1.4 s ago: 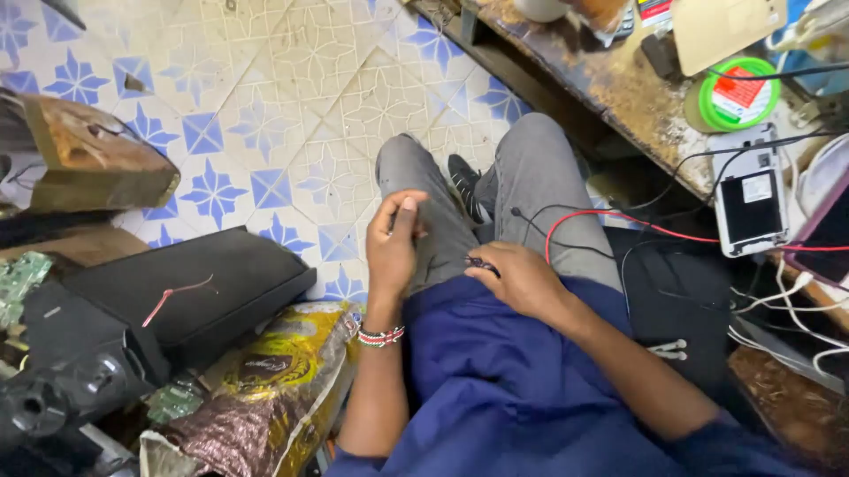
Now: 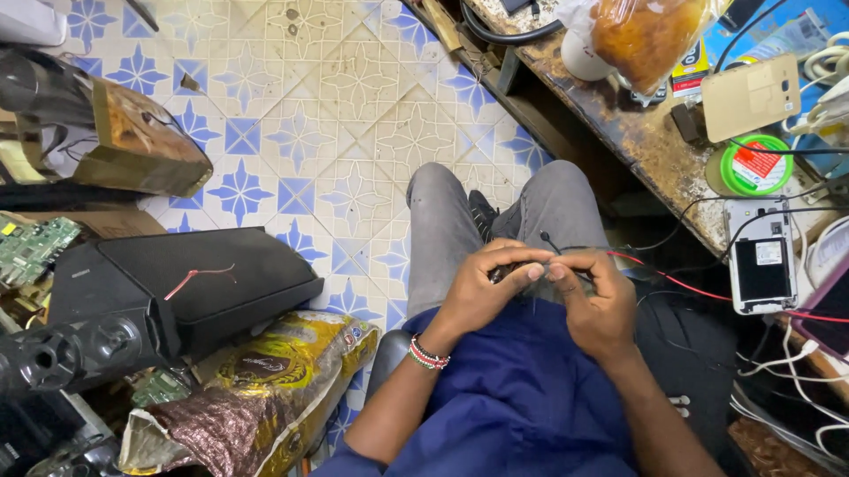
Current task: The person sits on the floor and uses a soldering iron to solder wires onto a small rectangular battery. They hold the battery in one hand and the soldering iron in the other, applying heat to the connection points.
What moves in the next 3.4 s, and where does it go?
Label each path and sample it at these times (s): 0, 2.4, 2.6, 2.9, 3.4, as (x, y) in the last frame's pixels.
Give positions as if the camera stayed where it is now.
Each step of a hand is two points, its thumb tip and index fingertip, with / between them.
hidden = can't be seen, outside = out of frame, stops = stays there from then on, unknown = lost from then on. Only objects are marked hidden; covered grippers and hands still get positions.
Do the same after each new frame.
small rectangular phone battery: (503, 272) (482, 257) (483, 253) (479, 251) (522, 297)
solder spool with orange label: hidden hidden outside (497, 22) (577, 252)
red and black wire leads: (564, 258) (538, 252) (539, 251) (545, 251) (574, 287)
left hand: (544, 270)/(550, 252) (508, 246)/(516, 240) (507, 243)/(517, 240) (500, 239)/(510, 238) (533, 248)/(541, 253)

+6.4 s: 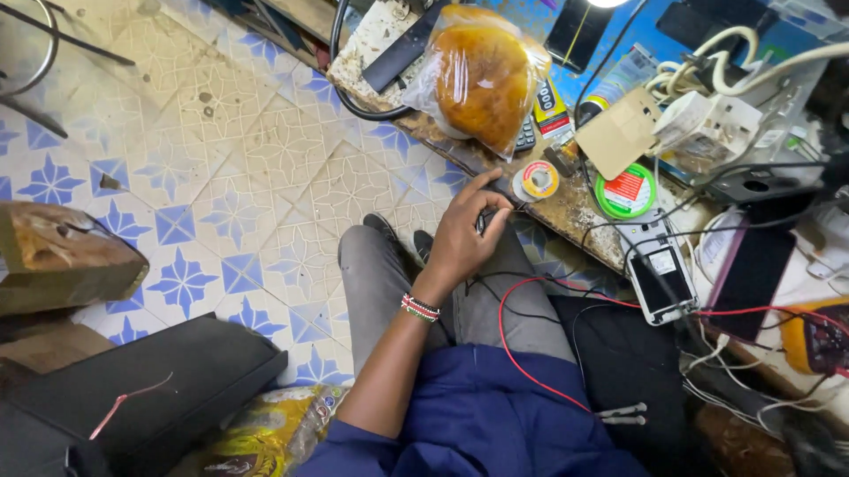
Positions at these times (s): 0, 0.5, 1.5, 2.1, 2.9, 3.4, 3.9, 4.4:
soldering iron with black handle: hidden (617, 296) (581, 293) (581, 292) (589, 286) (600, 282) stops
red and black wire leads: (509, 294) (498, 268) (492, 267) stops
right hand: (825, 398)/(791, 344) (602, 286)/(607, 282) (566, 292)/(576, 279) (568, 289)/(577, 278) (570, 276)/(562, 279) (587, 274)/(601, 266) stops

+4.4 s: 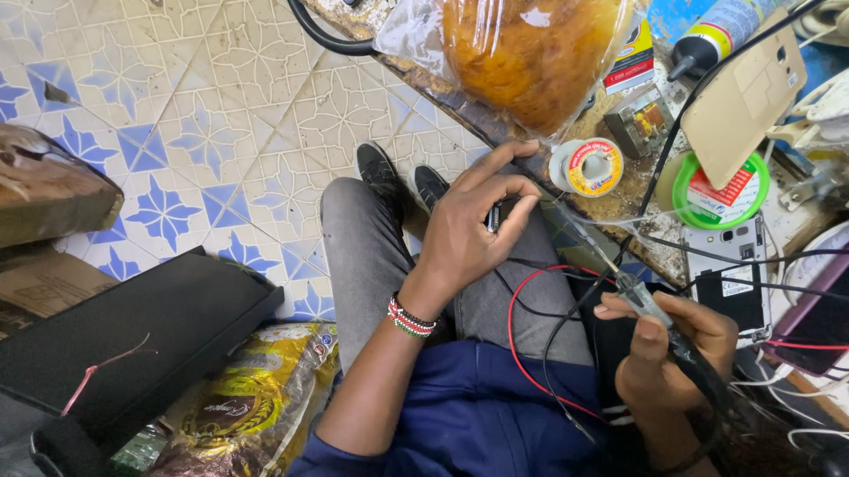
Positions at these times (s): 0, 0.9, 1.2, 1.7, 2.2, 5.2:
small rectangular phone battery: (494, 217) (495, 217) (496, 217) (495, 221) (478, 303) (424, 354)
soldering iron with black handle: (665, 327) (665, 328) (668, 328) (678, 331) (704, 352) hidden
red and black wire leads: (515, 294) (515, 296) (515, 296) (518, 295) (523, 323) (501, 372)
left hand: (531, 196)/(530, 199) (533, 196)/(532, 200) (532, 195)/(533, 201) (532, 199)/(532, 204) (519, 275)/(525, 273) (451, 346)/(461, 338)
right hand: (644, 320)/(667, 297) (645, 320)/(668, 300) (648, 320)/(671, 297) (668, 326)/(683, 303) (729, 360)/(716, 345) unknown

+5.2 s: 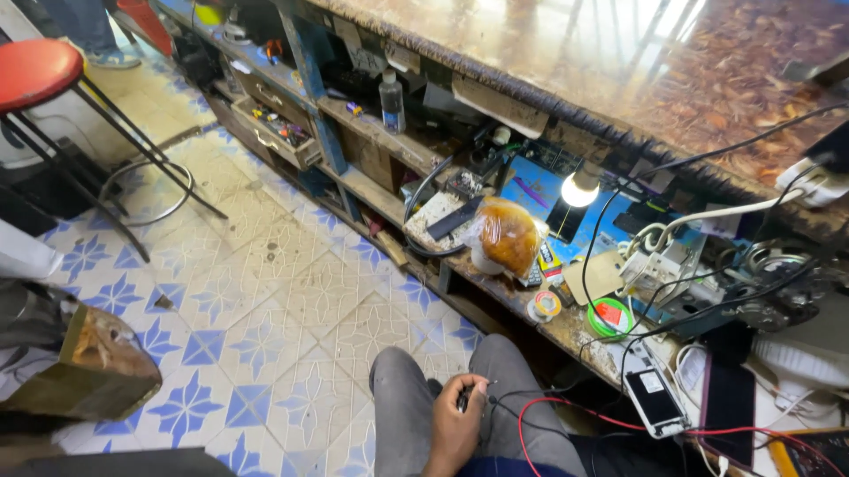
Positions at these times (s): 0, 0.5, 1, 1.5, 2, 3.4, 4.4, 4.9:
small rectangular phone battery: (463, 399) (469, 423) (471, 425) (463, 410) (467, 419) (471, 396) stops
left hand: (480, 386)/(485, 388) (477, 384)/(480, 383) (482, 389)/(483, 377) (490, 396)/(486, 410) (465, 399)/(480, 384) (493, 418)/(473, 365) (449, 385)/(480, 366) (460, 394)/(482, 371)

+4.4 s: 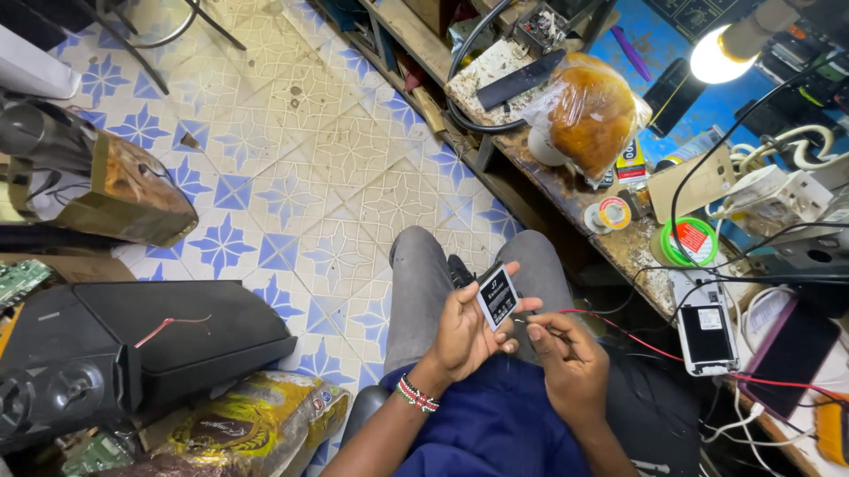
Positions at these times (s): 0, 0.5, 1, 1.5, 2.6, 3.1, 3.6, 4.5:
left hand: (476, 285)/(516, 267) (487, 295)/(516, 273) (483, 311)/(519, 276) (483, 314)/(527, 277) (511, 332)/(508, 268) (499, 333)/(504, 275) stops
right hand: (533, 329)/(533, 322) (540, 329)/(537, 326) (535, 329)/(535, 325) (522, 326)/(522, 323) (521, 327)/(525, 320) (514, 331)/(514, 319) (542, 332)/(540, 293) (543, 325)/(537, 326)

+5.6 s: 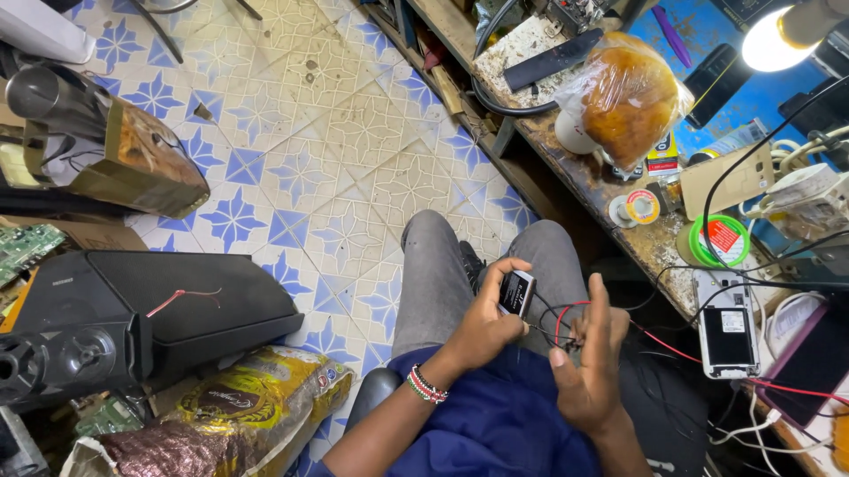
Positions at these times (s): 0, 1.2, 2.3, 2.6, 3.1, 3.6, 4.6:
red and black wire leads: (557, 318) (555, 309) (556, 314) (565, 312) (582, 314) (571, 321) (565, 313)
right hand: (559, 348)/(602, 280) (540, 322)/(540, 316) (543, 324)/(541, 317) (544, 325)/(545, 323) (544, 332)/(544, 331) (545, 328)/(544, 324) (542, 330)/(546, 321)

